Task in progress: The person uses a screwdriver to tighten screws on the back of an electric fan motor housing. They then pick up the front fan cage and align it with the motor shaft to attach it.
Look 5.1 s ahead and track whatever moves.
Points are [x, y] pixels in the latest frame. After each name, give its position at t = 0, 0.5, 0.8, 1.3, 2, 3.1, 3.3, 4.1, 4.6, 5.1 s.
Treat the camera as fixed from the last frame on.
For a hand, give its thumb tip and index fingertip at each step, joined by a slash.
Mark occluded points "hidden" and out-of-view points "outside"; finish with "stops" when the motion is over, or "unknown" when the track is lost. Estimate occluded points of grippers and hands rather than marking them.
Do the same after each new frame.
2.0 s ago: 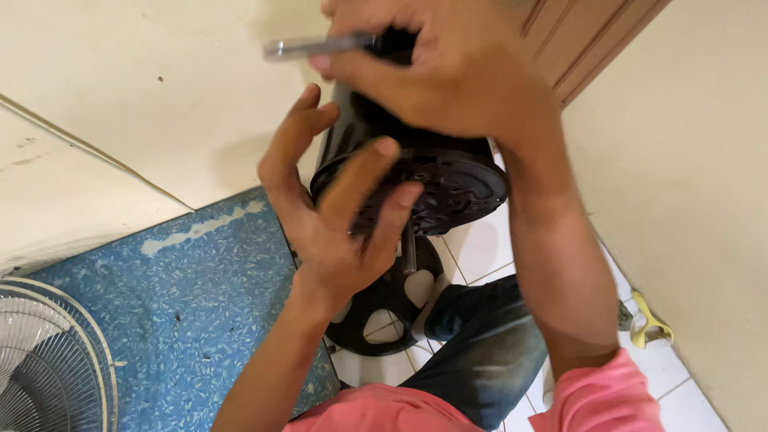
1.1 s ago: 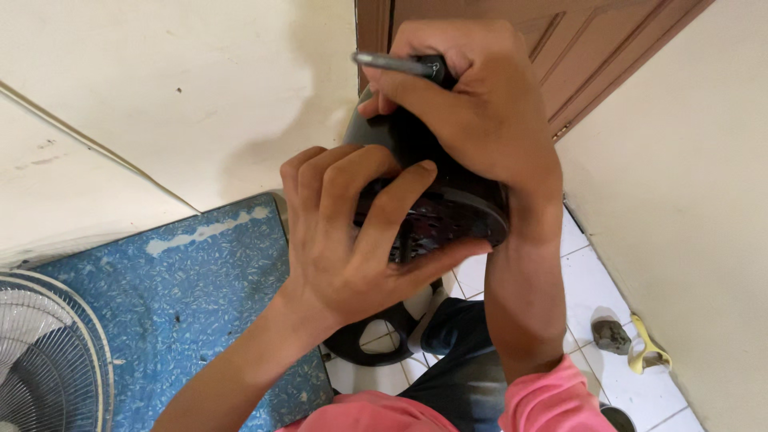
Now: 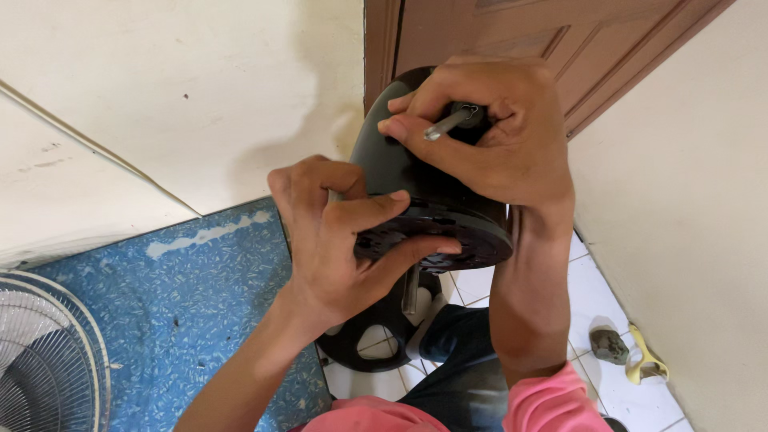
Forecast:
black-handled screwdriver: [460, 118] [475, 124] [487, 123] [496, 129] [558, 249] [447, 293] [448, 294] [443, 286] [466, 289] [461, 292]
black fan motor housing: [430, 180] [440, 183] [445, 183] [444, 183] [444, 163] [432, 143] stops
left hand: [452, 251]/[397, 189] [453, 246]/[400, 209] [448, 228]/[403, 198] [436, 216]/[405, 189] [369, 209]/[384, 141] [389, 224]/[379, 155] [391, 228]/[382, 160] [402, 229]/[396, 172] [408, 230]/[401, 171] [410, 233]/[403, 175]
right hand: [399, 125]/[416, 129] [412, 119]/[434, 136] [423, 106]/[437, 127] [451, 99]/[434, 108] [547, 258]/[528, 280] [446, 311]/[458, 276] [444, 314]/[457, 279] [452, 314]/[463, 285] [458, 301]/[437, 285] [459, 309]/[472, 274]

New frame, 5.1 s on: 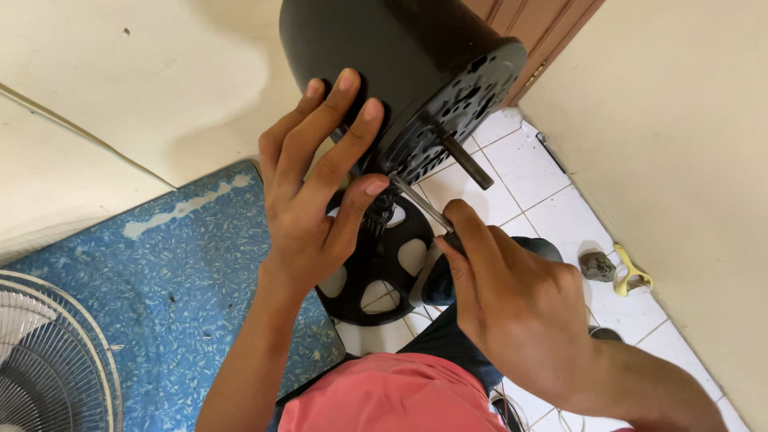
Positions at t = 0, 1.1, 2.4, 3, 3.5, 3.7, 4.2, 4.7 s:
black-handled screwdriver: [449, 229] [444, 233] [432, 225] [443, 233] [443, 233] [440, 235] [438, 235] [445, 234]
left hand: [388, 174]/[370, 110] [423, 111]/[428, 24] [370, 187]/[341, 119] [373, 173]/[345, 119] [372, 173]/[344, 120] [372, 174]/[344, 120] [375, 175]/[344, 122] [379, 173]/[347, 121]
right hand: [449, 247]/[457, 209] [439, 240]/[462, 209] [429, 240]/[444, 218] [444, 244]/[465, 218] [446, 240]/[462, 212] [441, 242]/[458, 214] [443, 244]/[455, 223] [446, 247]/[469, 218]

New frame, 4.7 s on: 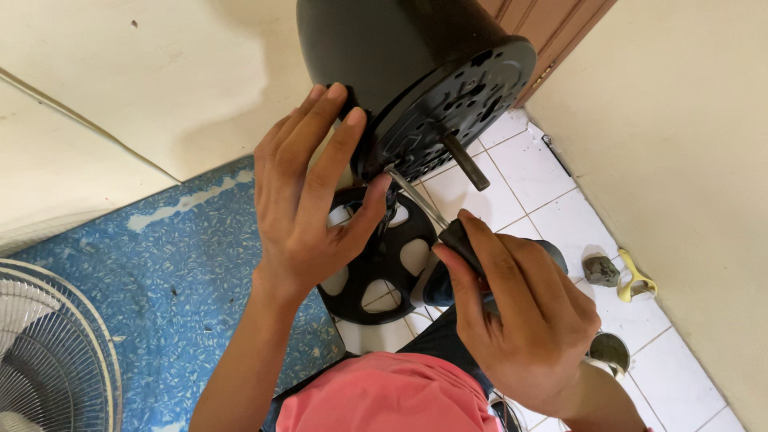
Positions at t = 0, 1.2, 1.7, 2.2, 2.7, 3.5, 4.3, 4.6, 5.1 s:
right hand: [449, 246]/[474, 218] [455, 243]/[476, 205] [451, 234]/[469, 207] [449, 234]/[476, 213] [448, 243]/[455, 249] [458, 238]/[471, 221] [449, 234]/[466, 230] [422, 243]/[465, 205] [448, 213]/[459, 223]

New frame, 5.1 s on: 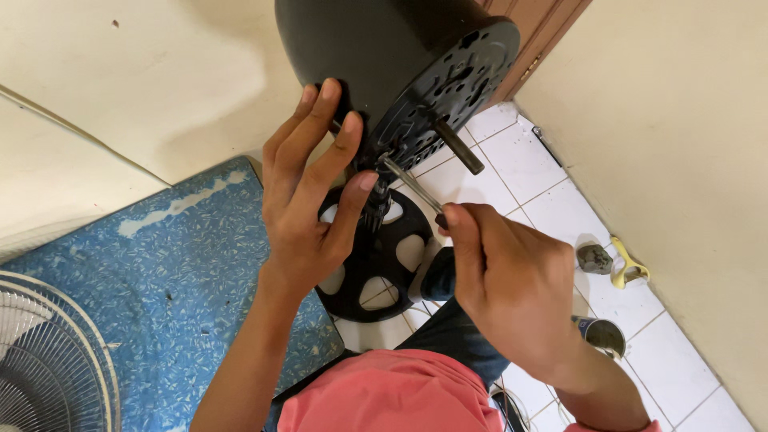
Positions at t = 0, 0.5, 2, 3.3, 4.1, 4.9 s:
black-handled screwdriver: [443, 220] [448, 217] [454, 217] [490, 51] [492, 92] [510, 92]
black fan motor housing: [396, 54] [397, 53] [393, 54] [376, 82] [393, 67] [401, 66]
left hand: [372, 168]/[356, 119] [373, 166]/[357, 117] [375, 171]/[354, 124] [296, 137]/[328, 63] [396, 133]/[387, 60] [426, 150]/[384, 59]
right hand: [444, 205]/[455, 215] [434, 223]/[464, 208] [448, 222]/[459, 205] [519, 37]/[444, 29] [454, 121]/[466, 70] [454, 120]/[474, 31]

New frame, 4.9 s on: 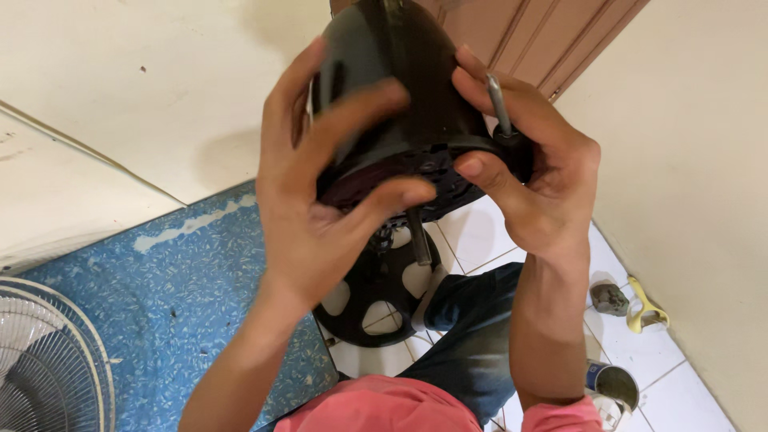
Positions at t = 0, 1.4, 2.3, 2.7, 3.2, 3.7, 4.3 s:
black-handled screwdriver: [506, 132] [392, 75] [395, 47] [522, 42] [504, 227] [434, 267] [338, 293]
black fan motor housing: [402, 108] [431, 155] [410, 141] [407, 119] [405, 107] [410, 112] [434, 133]
left hand: [425, 186]/[385, 104] [443, 212]/[402, 160] [369, 163]/[344, 150] [368, 166]/[346, 127] [357, 197]/[299, 150] [338, 218]/[340, 179] [235, 328]/[239, 313]
right hand: [453, 158]/[472, 74] [374, 110]/[361, 93] [370, 69]/[363, 72] [490, 25]/[485, 61] [508, 227]/[486, 206] [437, 276]/[429, 253] [330, 306]/[323, 281]

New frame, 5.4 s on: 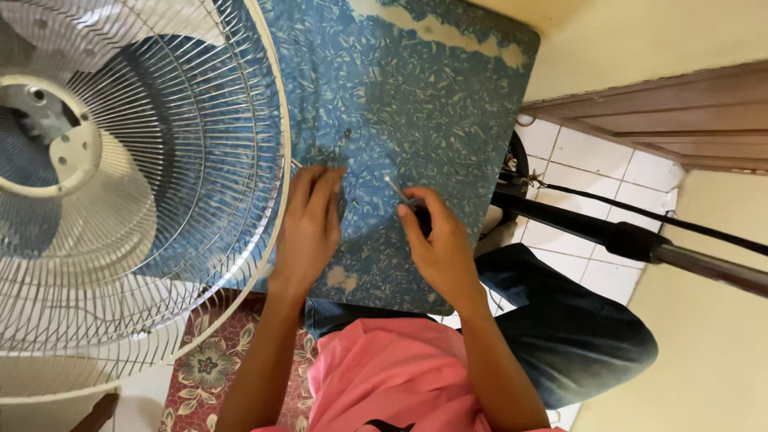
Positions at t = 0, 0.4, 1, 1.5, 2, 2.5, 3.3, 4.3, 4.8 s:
black-handled screwdriver: [412, 204] [392, 207] [410, 223] [446, 242] [602, 332] [662, 404] [698, 398] outside outside
small silver screw: hidden [356, 203] [379, 204] [452, 249] [557, 314] [619, 367] [664, 362] outside outside
left hand: [334, 192]/[340, 171] [352, 210]/[350, 197] [375, 213]/[376, 197] [392, 220]/[395, 210] [544, 311]/[557, 283] [603, 357]/[614, 326] [667, 351]/[679, 325] outside outside
right hand: [401, 206]/[409, 191] [382, 211]/[387, 197] [399, 225]/[404, 213] [431, 240]/[432, 225] [568, 325]/[589, 305] [624, 380]/[640, 367] [659, 368]/[681, 366] outside outside

